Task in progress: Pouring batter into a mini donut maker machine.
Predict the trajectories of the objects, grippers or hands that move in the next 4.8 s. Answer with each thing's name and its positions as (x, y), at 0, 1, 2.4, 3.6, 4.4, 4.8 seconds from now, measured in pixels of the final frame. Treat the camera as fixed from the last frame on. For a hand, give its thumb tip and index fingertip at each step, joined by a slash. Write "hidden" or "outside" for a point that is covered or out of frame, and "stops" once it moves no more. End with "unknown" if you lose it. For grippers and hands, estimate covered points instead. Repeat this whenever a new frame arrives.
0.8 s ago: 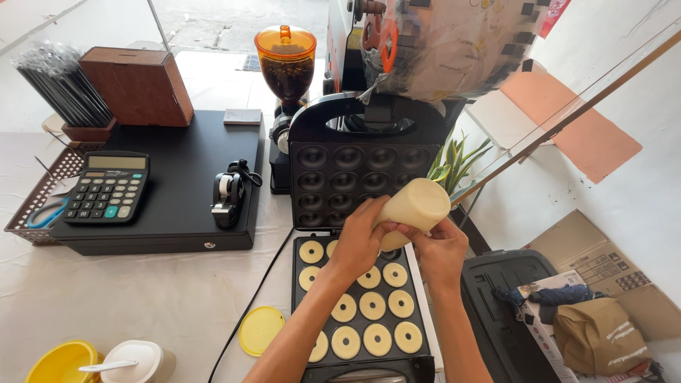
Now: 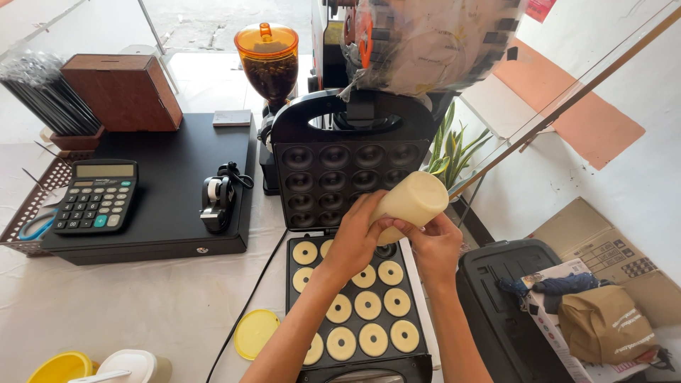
squeeze bottle of batter: (408, 207) (433, 211) (431, 205) (431, 207) (432, 208) (440, 206)
left hand: (391, 217)/(388, 192) (413, 219)/(412, 194) (415, 212)/(410, 188) (405, 214)/(409, 191) (408, 217)/(410, 193) (419, 214)/(417, 191)
right hand: (399, 221)/(410, 200) (424, 223)/(434, 206) (423, 215)/(434, 200) (425, 218)/(434, 205) (424, 221)/(433, 208) (429, 219)/(440, 204)

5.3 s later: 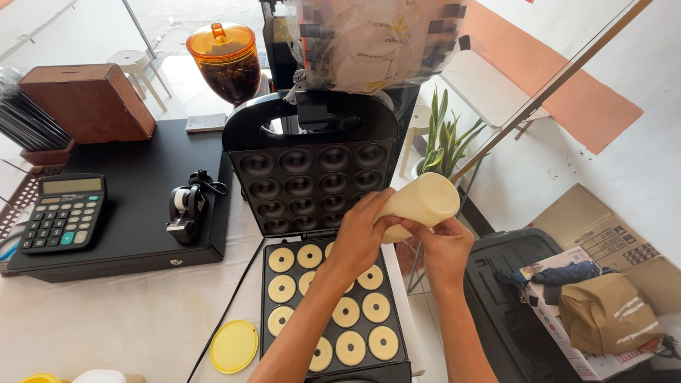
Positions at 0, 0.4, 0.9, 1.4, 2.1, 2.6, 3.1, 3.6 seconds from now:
squeeze bottle of batter: (417, 206) (419, 211) (428, 221) (438, 230) (338, 282) (172, 300) (198, 316) (176, 321)
left hand: (393, 215)/(392, 190) (399, 221)/(398, 194) (382, 225)/(381, 207) (372, 239)/(375, 225) (352, 327)/(334, 243) (204, 296)/(155, 264) (224, 317)/(180, 294) (223, 318)/(175, 291)
right hand: (406, 221)/(417, 205) (408, 226)/(420, 211) (423, 232)/(437, 214) (444, 235)/(447, 224) (386, 285)/(347, 278) outside/(299, 368) (202, 335)/(204, 307) (162, 303)/(154, 292)

